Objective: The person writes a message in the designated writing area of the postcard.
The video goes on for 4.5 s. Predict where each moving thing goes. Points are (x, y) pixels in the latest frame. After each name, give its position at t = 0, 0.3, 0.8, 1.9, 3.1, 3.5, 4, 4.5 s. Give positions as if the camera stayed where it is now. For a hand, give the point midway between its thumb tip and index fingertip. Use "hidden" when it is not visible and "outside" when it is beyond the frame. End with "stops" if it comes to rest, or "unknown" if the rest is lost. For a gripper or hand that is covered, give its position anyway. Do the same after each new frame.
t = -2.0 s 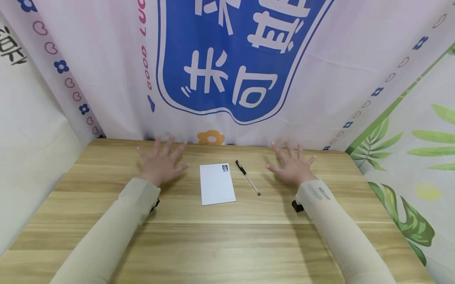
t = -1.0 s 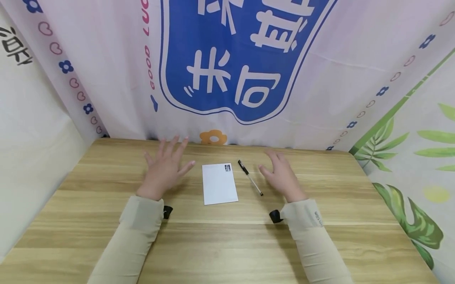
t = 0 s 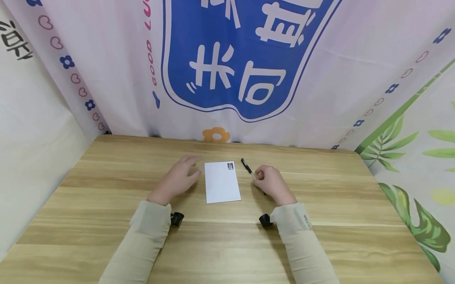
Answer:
clear pen with black grip: (254, 176) (253, 176) (254, 176) (248, 179) (240, 181) (239, 178) (244, 165) (249, 164)
pen cap with black clip: (244, 163) (243, 162) (243, 162) (232, 165) (218, 171) (217, 170) (220, 167) (225, 169)
left hand: (196, 163) (198, 166) (205, 171) (210, 174) (207, 169) (206, 168) (210, 169) (215, 170)
right hand: (248, 176) (248, 177) (248, 178) (243, 180) (235, 181) (234, 179) (238, 165) (234, 166)

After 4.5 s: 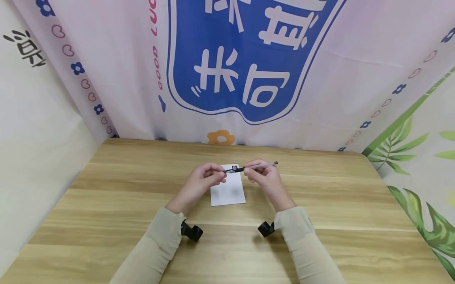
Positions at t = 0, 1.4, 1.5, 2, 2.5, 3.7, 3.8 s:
pen cap with black clip: (230, 171) (233, 175) (233, 175) (230, 179) (229, 181) (234, 175) (234, 175)
left hand: (219, 172) (223, 177) (222, 178) (219, 180) (218, 182) (225, 176) (225, 176)
right hand: (238, 168) (236, 171) (235, 172) (233, 175) (232, 178) (239, 171) (240, 171)

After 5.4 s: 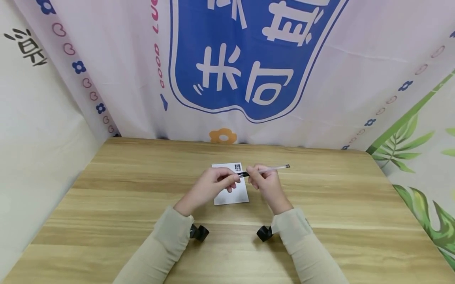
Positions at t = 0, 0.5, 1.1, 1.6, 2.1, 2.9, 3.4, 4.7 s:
clear pen with black grip: (264, 171) (260, 174) (287, 164) (314, 155) (301, 156) (280, 161) (274, 163) (271, 165)
pen cap with black clip: (238, 175) (236, 182) (228, 183) (201, 167) (186, 167) (178, 172) (178, 176) hidden
left hand: (233, 180) (227, 189) (216, 190) (198, 176) (182, 173) (173, 179) (171, 182) (179, 176)

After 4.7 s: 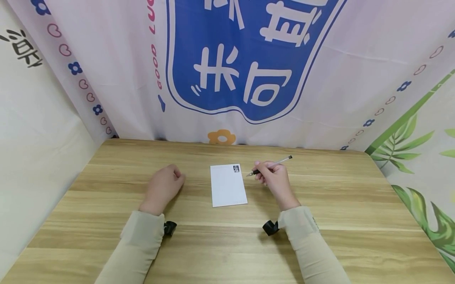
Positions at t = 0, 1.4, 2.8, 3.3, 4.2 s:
clear pen with black grip: (269, 166) (266, 169) (245, 161) (241, 158) (235, 163)
left hand: (176, 177) (209, 190) unknown
right hand: (248, 166) (244, 168) (225, 161) (223, 158) (218, 164)

